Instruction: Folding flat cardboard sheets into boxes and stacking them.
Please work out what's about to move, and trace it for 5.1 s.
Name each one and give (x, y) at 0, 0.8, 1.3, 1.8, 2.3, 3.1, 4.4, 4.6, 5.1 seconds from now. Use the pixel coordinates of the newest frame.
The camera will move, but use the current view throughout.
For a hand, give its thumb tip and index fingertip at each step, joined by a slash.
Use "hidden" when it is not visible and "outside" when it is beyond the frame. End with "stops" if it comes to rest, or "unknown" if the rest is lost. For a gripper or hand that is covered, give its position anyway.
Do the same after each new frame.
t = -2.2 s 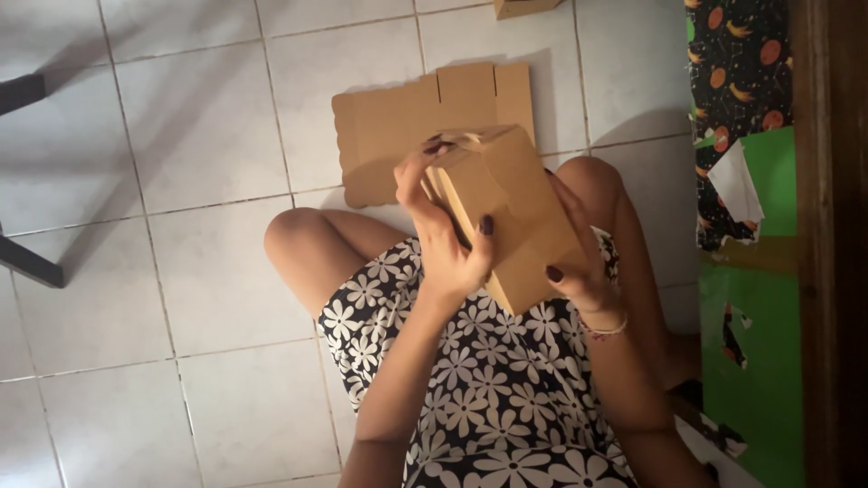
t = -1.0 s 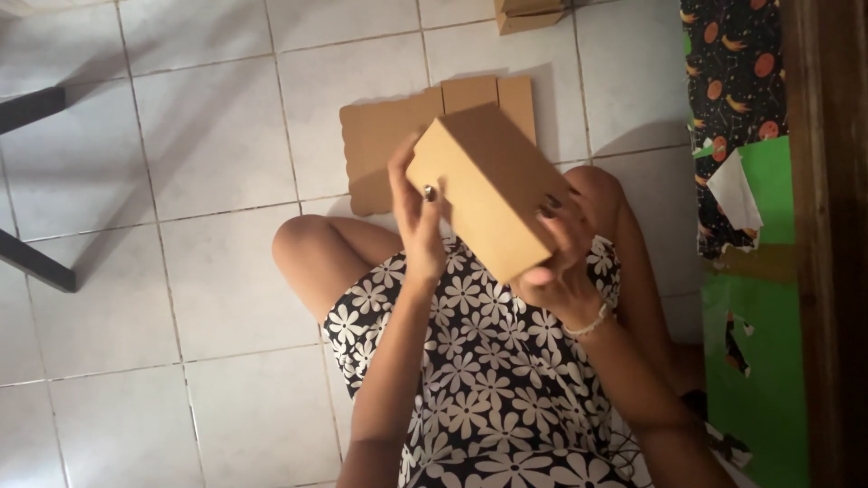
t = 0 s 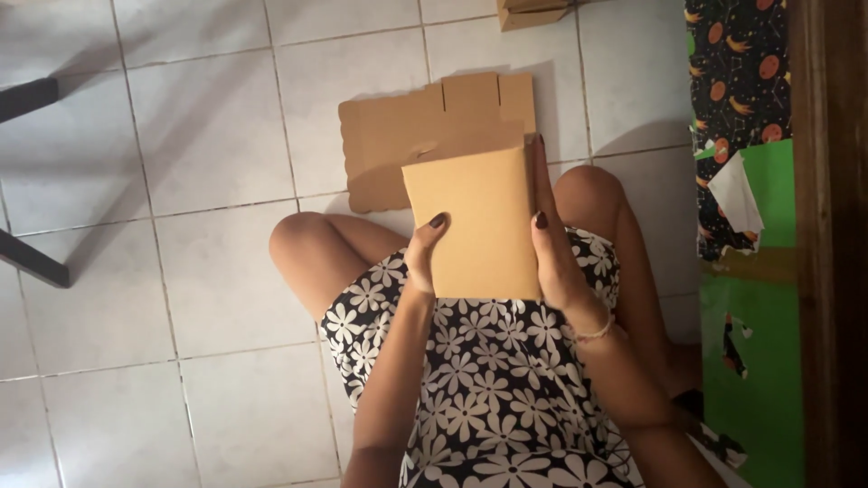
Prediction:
folded brown cardboard box: (475, 220) (499, 229) (468, 193) (479, 178) (480, 174) outside outside outside outside
left hand: (431, 217)/(430, 204) (464, 212)/(445, 167) (422, 173)/(410, 156) (437, 159)/(419, 138) (449, 144)/(433, 118) (369, 243)/(357, 207) (347, 225)/(346, 217) stops
right hand: (534, 206)/(534, 141) (511, 175)/(521, 164) (529, 274)/(541, 123) (493, 254)/(508, 153) (482, 231)/(471, 203) outside outside outside outside

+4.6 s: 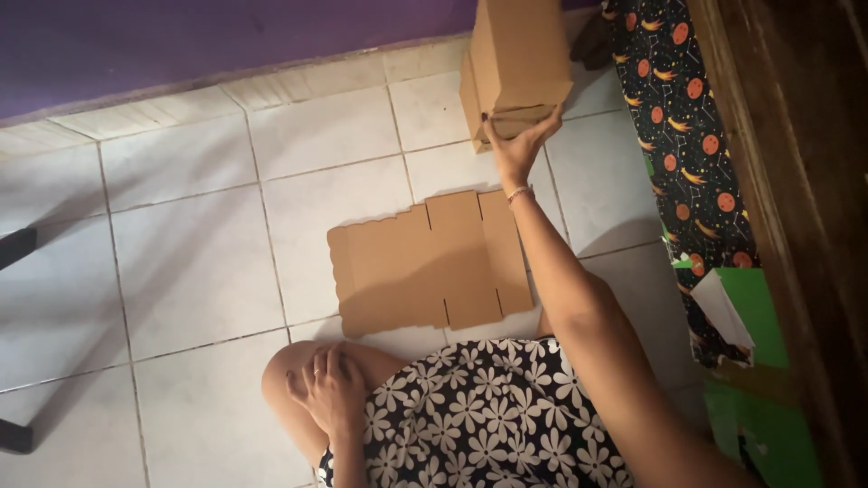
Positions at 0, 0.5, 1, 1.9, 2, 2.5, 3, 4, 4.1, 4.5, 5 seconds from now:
folded brown cardboard box: (522, 52) (519, 50) (519, 57) (524, 48) (524, 48) (524, 48) (524, 48) (541, 45) (547, 43) (433, 130) (444, 124)
right hand: (486, 117)/(562, 101) (472, 124)/(562, 105) (473, 123)/(560, 106) (475, 134)/(559, 104) (477, 134)/(560, 102) (485, 131)/(562, 96) (478, 142)/(552, 111) (511, 64)/(557, 16) (517, 59)/(550, 17) (418, 164)/(426, 131) (430, 171)/(438, 154)

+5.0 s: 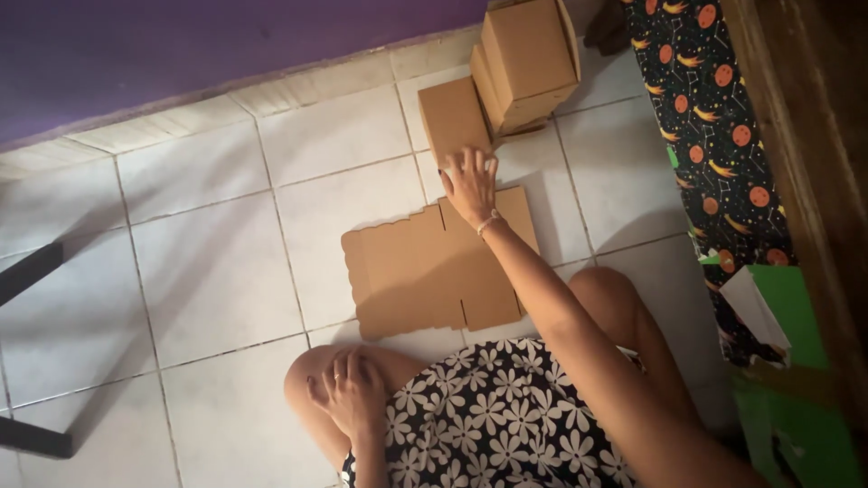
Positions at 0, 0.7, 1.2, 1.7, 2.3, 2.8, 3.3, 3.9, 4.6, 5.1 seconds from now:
scalloped die-cut cardboard sheet: (443, 266) (443, 266) (443, 266) (443, 266) (437, 264) (442, 271) (452, 270) (503, 289) (441, 295) (470, 282)
left hand: (362, 362)/(361, 352) (360, 364)/(360, 354) (359, 364)/(359, 354) (360, 365)/(359, 359) outside/(651, 468) outside unknown
right hand: (442, 171)/(449, 155) (496, 122)/(567, 119) (499, 93)/(585, 67) (517, 156)/(578, 137) (503, 264)/(533, 251) (513, 271)/(535, 254) (534, 258)/(543, 245) (596, 313)/(603, 298) (572, 317)/(549, 300) (569, 300)/(560, 283)

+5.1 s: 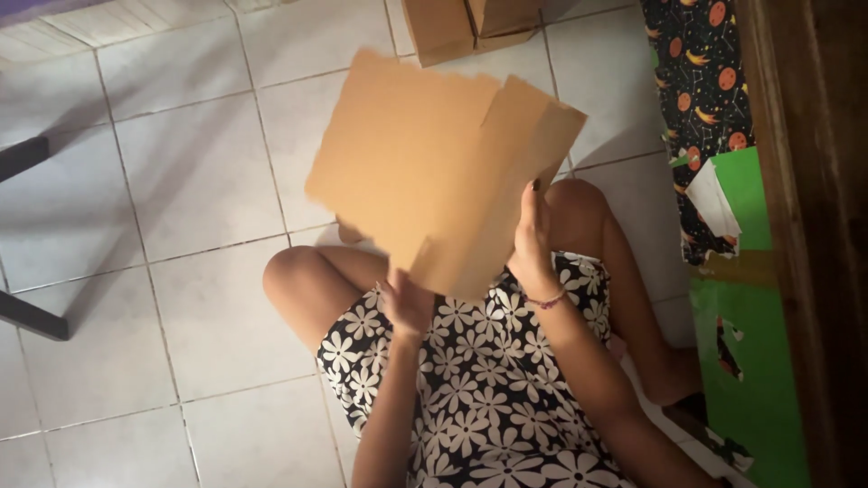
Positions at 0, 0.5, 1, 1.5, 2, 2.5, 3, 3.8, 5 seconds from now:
scalloped die-cut cardboard sheet: (441, 174) (450, 170) (436, 145) (437, 187) (386, 168) (410, 166) (440, 161) (416, 161) (438, 200)
left hand: (393, 268)/(401, 254) (415, 296)/(422, 238) (423, 245)/(375, 239) (449, 257)/(436, 226) (389, 233)/(411, 215) (412, 237)/(416, 218) (352, 275)/(376, 224) (351, 251)/(365, 244) (434, 259)/(388, 213)
right hand: (528, 174)/(525, 169) (515, 205)/(531, 181) (521, 202)/(525, 224) (431, 247)/(434, 232) (476, 223)/(494, 194) (453, 237)/(455, 231) (494, 237)/(489, 237) (563, 203)/(600, 152) (524, 223)/(523, 219)

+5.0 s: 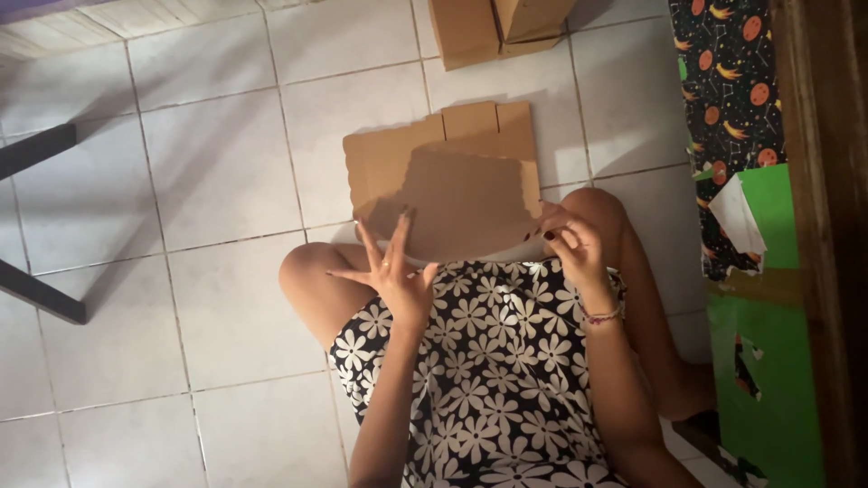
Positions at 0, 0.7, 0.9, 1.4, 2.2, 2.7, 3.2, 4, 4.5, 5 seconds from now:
scalloped die-cut cardboard sheet: (458, 203) (467, 221) (469, 228) (469, 240) (485, 218) (441, 228) (443, 259) (457, 266) (454, 273) (451, 274)
left hand: (452, 263)/(408, 214) (450, 278)/(449, 269) (441, 263)/(435, 262) (434, 262)/(425, 274) (392, 282)/(351, 258) (410, 245)/(413, 246) (403, 249)/(406, 241) (386, 241)/(415, 238) (404, 253)/(425, 249) (390, 253)/(405, 245)
right hand: (542, 230)/(541, 226) (495, 238)/(558, 179) (485, 257)/(499, 205) (501, 264)/(484, 247) (521, 256)/(544, 257) (442, 313)/(437, 313) (452, 202)/(439, 117) (475, 212)/(456, 210) (463, 279)/(449, 240) (454, 233)/(443, 196)

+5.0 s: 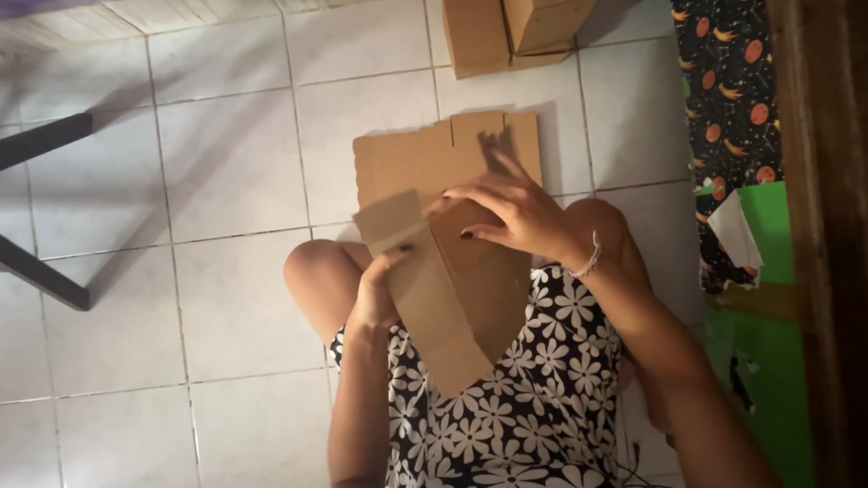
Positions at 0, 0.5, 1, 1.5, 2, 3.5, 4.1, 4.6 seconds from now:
scalloped die-cut cardboard sheet: (454, 271) (459, 175) (492, 176) (473, 186) (477, 198) (515, 159) (502, 208) (495, 209)
left hand: (395, 248)/(410, 242) (356, 229)/(382, 219) (424, 266)/(431, 226) (422, 230)/(409, 203) (441, 233)/(397, 201) (433, 242)/(410, 225) (427, 252)/(436, 219) (442, 261)/(441, 257)
right hand: (459, 231)/(451, 193) (521, 155)/(536, 170) (555, 159)/(560, 183) (509, 195)/(530, 203) (508, 206)/(532, 219) (570, 172)/(577, 152) (581, 169)/(573, 177) (579, 175)/(567, 188)

